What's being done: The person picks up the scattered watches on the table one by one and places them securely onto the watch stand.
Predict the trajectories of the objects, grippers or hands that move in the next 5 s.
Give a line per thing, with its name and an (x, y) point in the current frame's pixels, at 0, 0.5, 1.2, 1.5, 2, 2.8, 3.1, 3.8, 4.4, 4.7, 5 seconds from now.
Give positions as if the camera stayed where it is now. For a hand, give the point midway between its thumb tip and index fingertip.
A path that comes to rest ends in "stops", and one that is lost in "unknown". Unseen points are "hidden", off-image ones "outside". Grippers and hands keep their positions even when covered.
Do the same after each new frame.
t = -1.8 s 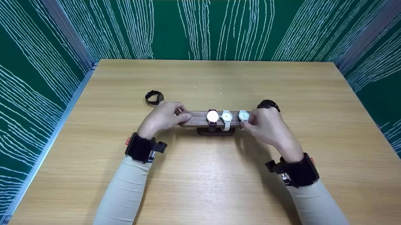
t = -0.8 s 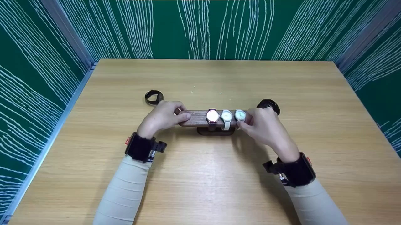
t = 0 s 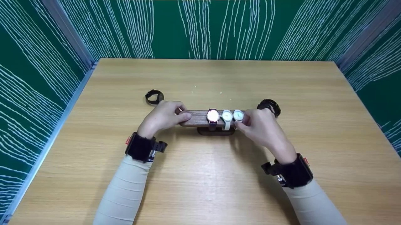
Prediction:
chunky black sports watch: (269, 106) (269, 106) (269, 106) (269, 106) (269, 106) (269, 106) (269, 106) (267, 109) (267, 109) (268, 100) (264, 94)
left hand: (198, 115) (197, 114) (197, 114) (197, 115) (198, 115) (208, 104) (212, 105) stops
right hand: (247, 125) (248, 126) (247, 127) (247, 127) (255, 118) (279, 103) (281, 108) (280, 113) (281, 112) (282, 103) (279, 97)

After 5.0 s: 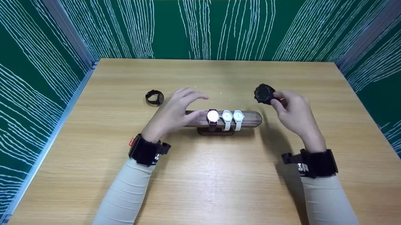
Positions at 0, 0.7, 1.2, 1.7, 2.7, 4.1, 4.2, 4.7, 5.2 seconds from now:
chunky black sports watch: (264, 94) (232, 111) (226, 119) (227, 118) (227, 114) (215, 110) (212, 107) (193, 97) (187, 98)
left hand: (214, 104) (223, 107) (225, 114) (226, 115) (226, 113) (218, 109) (214, 107) (197, 98) (191, 99)
right hand: (279, 97) (252, 115) (244, 121) (245, 121) (242, 118) (246, 111) (251, 108) (259, 111) (259, 114)

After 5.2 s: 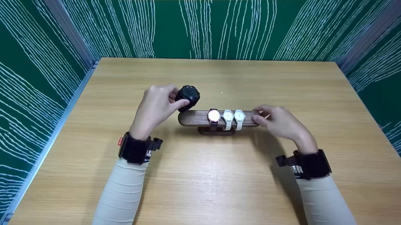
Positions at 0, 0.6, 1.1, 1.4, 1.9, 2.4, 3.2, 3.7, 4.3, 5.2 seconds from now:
chunky black sports watch: (188, 97) (182, 100) (180, 104) (182, 107) (182, 109) (185, 111) (190, 113) (193, 114) (195, 115) (198, 115)
left hand: (192, 98) (187, 101) (185, 107) (187, 110) (187, 113) (190, 117) (196, 122) (199, 124) (201, 124) (204, 125)

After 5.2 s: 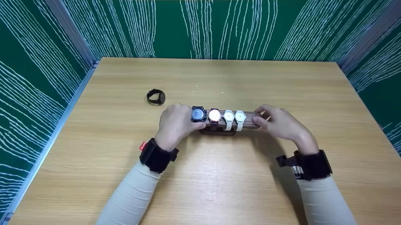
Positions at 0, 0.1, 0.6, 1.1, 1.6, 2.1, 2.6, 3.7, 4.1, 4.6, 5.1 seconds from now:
slim black watch with round dark dial: (157, 97) (157, 97) (157, 97) (157, 97) (157, 97) (157, 97) (159, 97) (161, 103) (162, 104) (168, 95) (183, 93)
left hand: (205, 125) (205, 125) (206, 125) (203, 124) (187, 102) (172, 94) (166, 97) (166, 108) (167, 104) (173, 95) (190, 96)
right hand: (260, 116) (260, 116) (261, 116) (261, 116) (261, 105) (261, 99) (259, 100) (257, 101) stops

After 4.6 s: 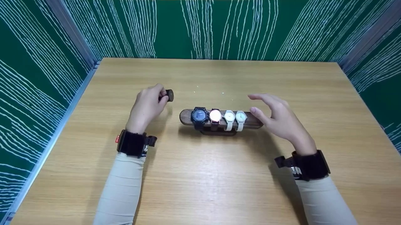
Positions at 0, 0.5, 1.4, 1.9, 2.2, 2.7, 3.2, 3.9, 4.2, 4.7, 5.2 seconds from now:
slim black watch with round dark dial: (169, 96) (183, 93) (225, 112) (228, 115) (229, 115) (228, 114) (227, 114) (227, 114) (227, 114) (228, 113) (246, 102)
left hand: (174, 95) (191, 96) (228, 113) (230, 116) (228, 115) (227, 114) (227, 114) (228, 115) (230, 112) (228, 108) (200, 102)
right hand: (257, 101) (256, 101) (238, 112) (238, 115) (239, 114) (240, 115) (240, 116) (241, 118) (241, 116) (243, 114) (260, 103)

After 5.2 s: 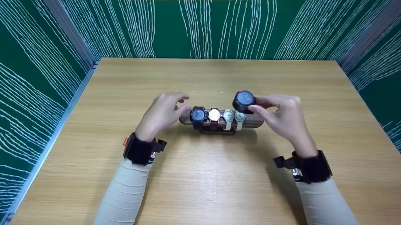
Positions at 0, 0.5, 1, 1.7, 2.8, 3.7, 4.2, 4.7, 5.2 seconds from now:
slim black watch with round dark dial: (244, 101) (257, 98) (262, 101) (262, 107) (260, 116) (257, 117) stops
left hand: (199, 102) (198, 109) (198, 111) stops
right hand: (259, 102) (271, 97) (274, 102) (273, 110) (272, 124) (268, 127) stops

